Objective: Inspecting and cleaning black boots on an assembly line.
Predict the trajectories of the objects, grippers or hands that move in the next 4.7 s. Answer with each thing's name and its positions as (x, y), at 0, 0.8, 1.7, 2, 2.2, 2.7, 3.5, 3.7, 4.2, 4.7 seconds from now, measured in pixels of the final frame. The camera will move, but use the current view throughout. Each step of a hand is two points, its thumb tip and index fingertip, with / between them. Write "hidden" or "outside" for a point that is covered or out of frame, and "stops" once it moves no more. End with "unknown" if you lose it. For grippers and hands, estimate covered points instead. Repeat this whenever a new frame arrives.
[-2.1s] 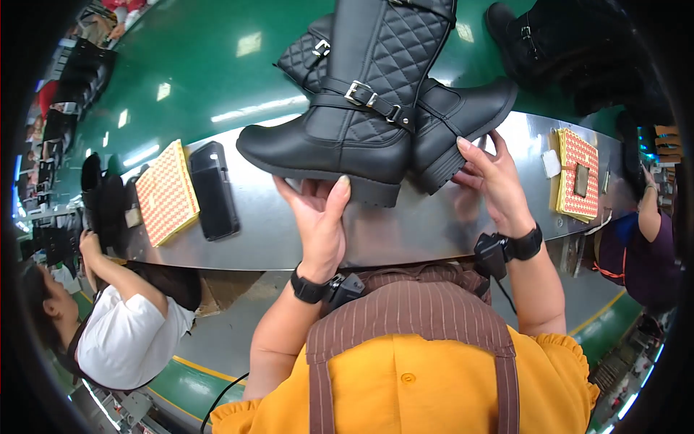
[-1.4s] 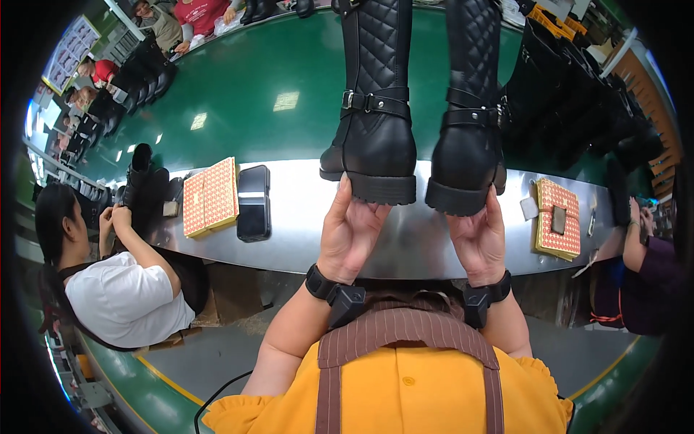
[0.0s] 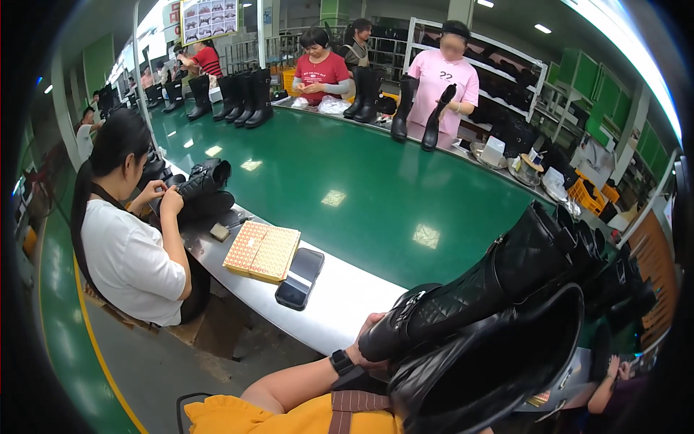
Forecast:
black quilted tall boot: (466, 295) (472, 312) (520, 263) (511, 257) (515, 266) (499, 261) (470, 185) (472, 191) stops
black quilted tall boot: (483, 363) (481, 354) (472, 335) (471, 336) (478, 334) (478, 233) (453, 175) (456, 170) stops
pair of black tall boots: hidden hidden (563, 250) (563, 250) (563, 250) (563, 250) (563, 250) (563, 250) (563, 250) (530, 258)
left hand: (391, 317)/(416, 318) (388, 332)/(411, 339) (448, 338)/(457, 271) (449, 326)/(453, 283) (445, 330)/(451, 288) (358, 267)/(367, 267) (361, 283)/(365, 284) (360, 280)/(364, 281) (357, 273)/(360, 273) (358, 272)/(361, 273)
right hand: (429, 379)/(467, 345) (479, 327)/(480, 300) (501, 362)/(564, 321) (520, 354)/(547, 307) (520, 369)/(529, 339) (514, 156)/(539, 171) (471, 151)/(480, 132) (453, 195)/(463, 187) (540, 275)/(565, 234) (544, 227)/(560, 221)

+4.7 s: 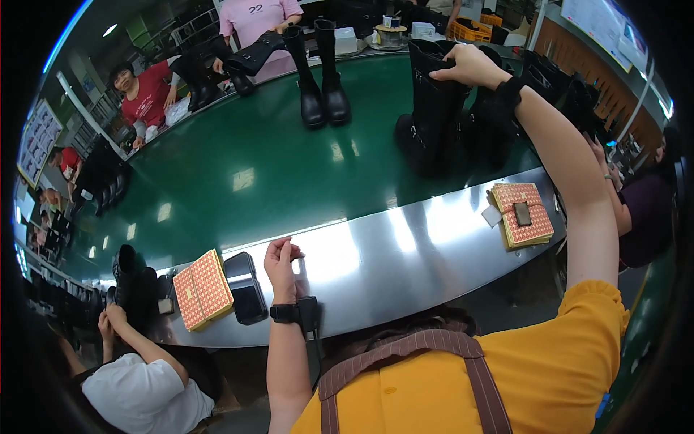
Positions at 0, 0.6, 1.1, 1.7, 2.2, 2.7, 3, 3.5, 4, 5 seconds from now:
pair of black tall boots: (436, 114) (258, 127) (284, 135) stops
black quilted tall boot: hidden hidden (491, 73) (490, 108) (471, 176) (335, 205) (323, 228) (338, 219) (351, 277) (305, 242)
black quilted tall boot: hidden hidden (504, 81) (514, 134) (506, 196) (471, 199) (487, 189) stops
left hand: (286, 242)/(289, 240) (289, 243)/(293, 240) (283, 245)/(287, 242) (272, 242)/(275, 239) (420, 256)/(372, 184) (360, 237)/(357, 227) (348, 277)/(341, 262) (354, 278)/(320, 231) (345, 391)/(362, 394) (368, 290)/(353, 278)
right hand: (432, 75)/(448, 61) (257, 66)/(274, 51) (347, 72)/(354, 36) (492, 87)/(507, 81) (488, 145)/(496, 107) (423, 266)/(440, 235) (467, 238)/(471, 227) (431, 266)/(428, 228) (373, 226)/(369, 221) (372, 274)/(381, 286)

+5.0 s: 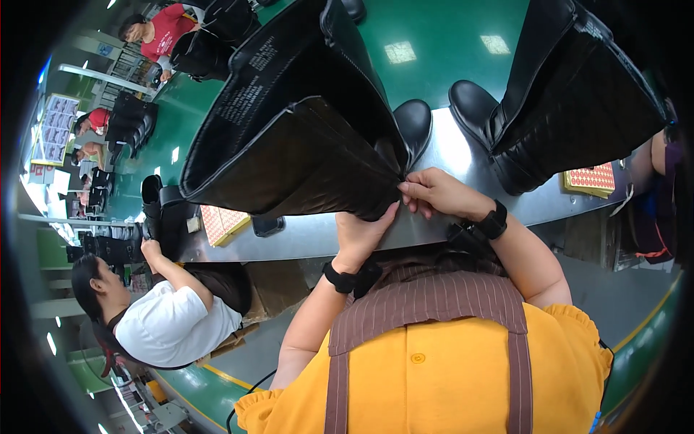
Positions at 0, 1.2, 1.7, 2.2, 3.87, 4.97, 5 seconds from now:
black quilted tall boot: (325, 146) (316, 137) (316, 137) (316, 137) (342, 174) (336, 174) (335, 176)
black quilted tall boot: (553, 114) (558, 108) (566, 99) (542, 99) (559, 148) (572, 105) (572, 105)
small brown cleaning block: (587, 159) (587, 159) (587, 159) (587, 159) hidden (579, 147) (581, 147)
left hand: (395, 206)/(380, 190) (487, 153)/(483, 154) (520, 143)/(521, 159) (402, 256)/(383, 242) (401, 197)/(407, 171) (370, 207)/(390, 180) (368, 209)/(389, 182)
right hand: (400, 188)/(410, 203) (501, 174)/(513, 153) (505, 178)/(509, 164) (507, 186)/(508, 151) (499, 181)/(489, 163) (572, 150)/(591, 140) (572, 149)/(590, 141)

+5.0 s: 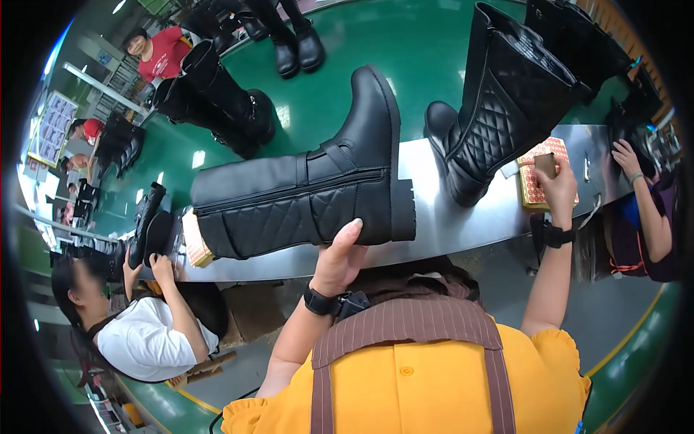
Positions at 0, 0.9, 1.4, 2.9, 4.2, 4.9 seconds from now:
black quilted tall boot: (320, 195) (311, 211) (308, 216) (317, 216) (327, 219) (315, 178)
small brown cleaning block: (544, 165) (421, 163) (423, 187) (428, 178) (527, 198) (557, 172)
left hand: (348, 223)/(366, 202) (366, 255)/(363, 223) (372, 248)/(369, 227) (378, 248)/(374, 225) (392, 247)/(383, 226) (380, 195)/(376, 182)
right hand: (536, 168)/(554, 159) (412, 163)/(422, 159) (405, 179)/(414, 171) (410, 171)/(423, 177) (519, 195)/(509, 193) (467, 178)/(477, 159)

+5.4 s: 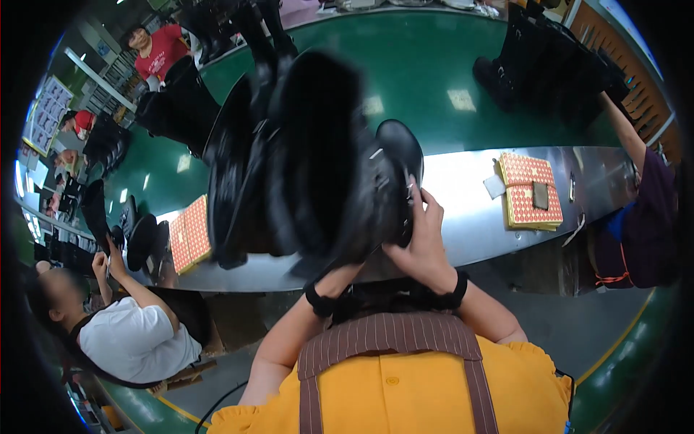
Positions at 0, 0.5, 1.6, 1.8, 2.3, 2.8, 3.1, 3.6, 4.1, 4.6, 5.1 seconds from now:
black quilted tall boot: (239, 174) (277, 199) (349, 85) (329, 94) (331, 100) (327, 98) (324, 92) (323, 92) (318, 95) (311, 90) (348, 107)
black quilted tall boot: (342, 179) (344, 226) (399, 83) (389, 79) (391, 85) (393, 81) (394, 76) (391, 77) (393, 81) (434, 161) (420, 202)
left hand: (379, 239)/(370, 214) (336, 271)/(314, 224) (314, 155)/(339, 142) (309, 153)/(331, 142) (308, 154)/(329, 145) (308, 156)/(325, 146) (309, 155)/(319, 147) (308, 156)/(319, 147) (307, 156)/(310, 149) (294, 154)/(299, 147) (318, 154)/(318, 154)
right hand: (389, 240)/(414, 177) (422, 141)/(395, 135) (426, 135)/(398, 130) (431, 136)/(407, 132) (430, 133)/(411, 132) (431, 135)/(411, 134) (429, 136)/(412, 136) (429, 137)/(412, 136) (424, 138)/(416, 137) (489, 204)/(498, 195) (536, 208)/(537, 215)

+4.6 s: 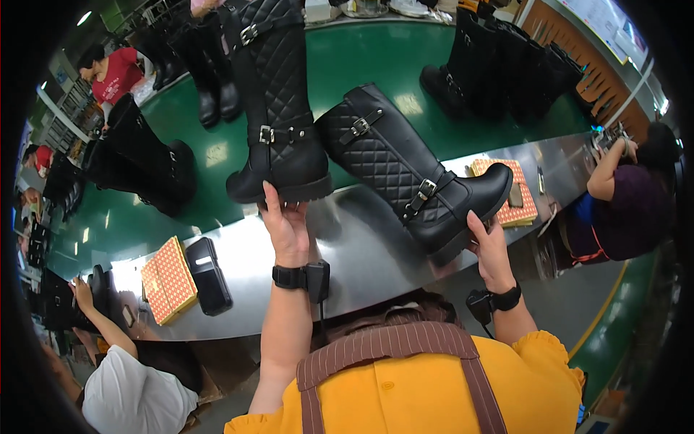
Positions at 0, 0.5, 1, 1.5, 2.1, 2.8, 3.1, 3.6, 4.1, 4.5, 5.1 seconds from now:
black quilted tall boot: (276, 114) (315, 129) (310, 127) (315, 137) (318, 137) (325, 132) (343, 138) (346, 137) stops
black quilted tall boot: (412, 179) (404, 222) stops
left hand: (265, 186)/(267, 177) (290, 183)/(287, 182) (284, 187)/(295, 183) (291, 183)/(288, 183) (292, 183)/(289, 182) (302, 184)/(283, 183) (308, 188)/(297, 182) (309, 188)/(300, 184) (308, 188)/(300, 184) (310, 187)/(298, 183) (315, 187)/(300, 182)
right hand: (470, 213)/(474, 202) (512, 209)/(513, 214) (503, 179)/(505, 174) (505, 175)/(507, 174) (398, 176)/(403, 172) (445, 140)/(448, 136) (518, 172)/(521, 171) (502, 185)/(507, 179) (500, 186)/(505, 179) (500, 186)/(504, 179) (501, 167)/(503, 149)

